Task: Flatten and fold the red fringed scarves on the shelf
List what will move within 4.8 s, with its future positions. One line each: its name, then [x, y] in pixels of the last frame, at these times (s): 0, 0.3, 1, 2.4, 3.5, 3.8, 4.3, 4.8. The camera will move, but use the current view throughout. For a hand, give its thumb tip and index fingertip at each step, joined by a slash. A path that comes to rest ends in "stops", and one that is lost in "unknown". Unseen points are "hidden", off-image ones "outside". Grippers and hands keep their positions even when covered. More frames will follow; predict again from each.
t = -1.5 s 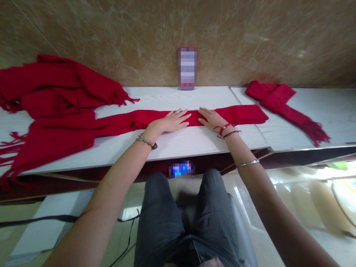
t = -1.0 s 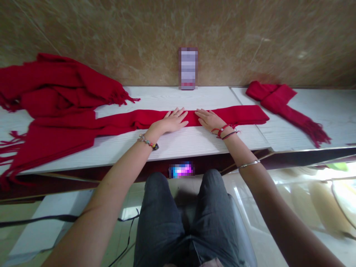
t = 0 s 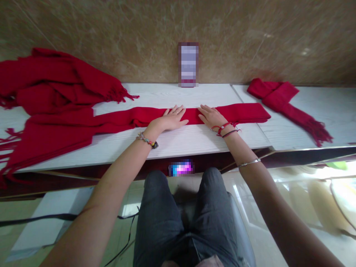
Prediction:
right hand: [199, 115]/[197, 107] [199, 115]/[197, 107] [199, 114]/[197, 103] [213, 110]/[217, 103] [212, 111]/[213, 103] [205, 116]/[203, 108] [240, 110]/[238, 104] [208, 118]/[204, 109]

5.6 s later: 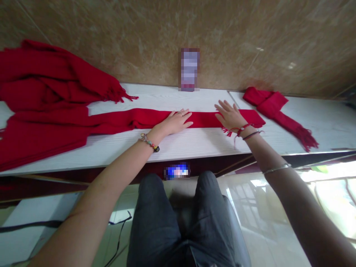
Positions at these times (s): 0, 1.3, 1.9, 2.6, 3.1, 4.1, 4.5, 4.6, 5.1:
left hand: [191, 123]/[192, 115] [194, 125]/[197, 120] [192, 126]/[198, 119] [194, 132]/[198, 122] [192, 136]/[198, 127] [190, 123]/[190, 113] stops
right hand: [215, 116]/[213, 107] [227, 124]/[221, 122] [233, 120]/[227, 118] [240, 121]/[235, 120] [236, 120]/[231, 117] [208, 117]/[206, 109] [211, 123]/[207, 115] [211, 118]/[206, 112] [229, 120]/[226, 113]

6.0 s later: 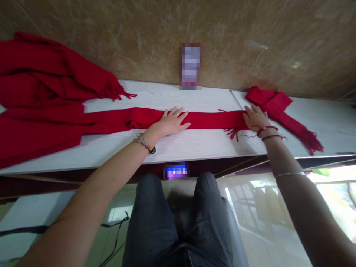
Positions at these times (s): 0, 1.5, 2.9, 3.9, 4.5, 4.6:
long red fringed scarf: [144, 118] [144, 118] [140, 122] stops
right hand: [241, 113]/[239, 106] [200, 118]/[197, 111] [196, 122]/[191, 123] [197, 129]/[194, 131] [195, 126]/[190, 124] [193, 122]/[187, 116]

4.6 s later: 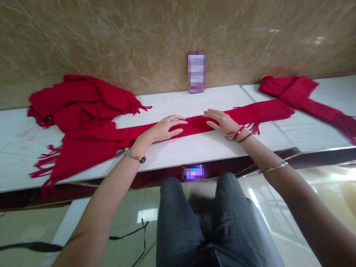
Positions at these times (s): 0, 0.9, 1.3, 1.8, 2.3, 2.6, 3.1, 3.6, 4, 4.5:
right hand: [205, 124]/[200, 118] [230, 119]/[226, 112] [225, 118]/[223, 107] [204, 126]/[199, 118] [204, 125]/[200, 115] [206, 126]/[201, 119] [201, 126]/[195, 119] [170, 132]/[164, 131] [170, 138]/[164, 139] [172, 139]/[163, 140]

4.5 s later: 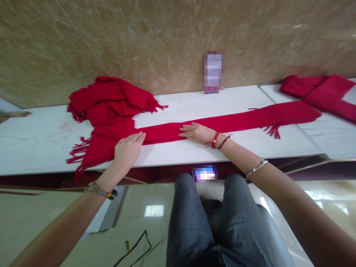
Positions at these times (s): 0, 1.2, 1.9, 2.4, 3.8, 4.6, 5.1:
left hand: [138, 141]/[145, 135] [174, 138]/[176, 128] [177, 133]/[176, 123] [177, 133]/[176, 123] [202, 130]/[205, 121] [209, 132]/[210, 124] [232, 126]/[229, 124]
right hand: [186, 137]/[178, 137] [190, 132]/[182, 128] [188, 129]/[184, 120] [222, 122]/[219, 114] [259, 111]/[255, 102] [225, 129]/[218, 124] [252, 124]/[246, 124]

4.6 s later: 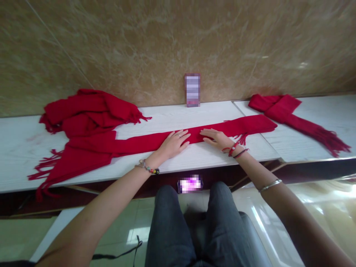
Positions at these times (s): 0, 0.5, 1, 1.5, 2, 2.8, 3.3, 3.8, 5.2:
left hand: [188, 143]/[190, 135] [208, 137]/[206, 134] [211, 137]/[214, 136] [209, 134]/[213, 133] [210, 136]/[213, 136] [212, 140]/[216, 142] [211, 141]/[217, 134] [209, 138]/[210, 128] [209, 137]/[203, 126]
right hand: [203, 139]/[197, 134] [226, 134]/[222, 135] [225, 136]/[221, 135] [226, 135]/[221, 133] [228, 132]/[223, 133] [228, 137]/[225, 139] [228, 134]/[221, 130] [214, 134]/[209, 126] [240, 123]/[237, 117]

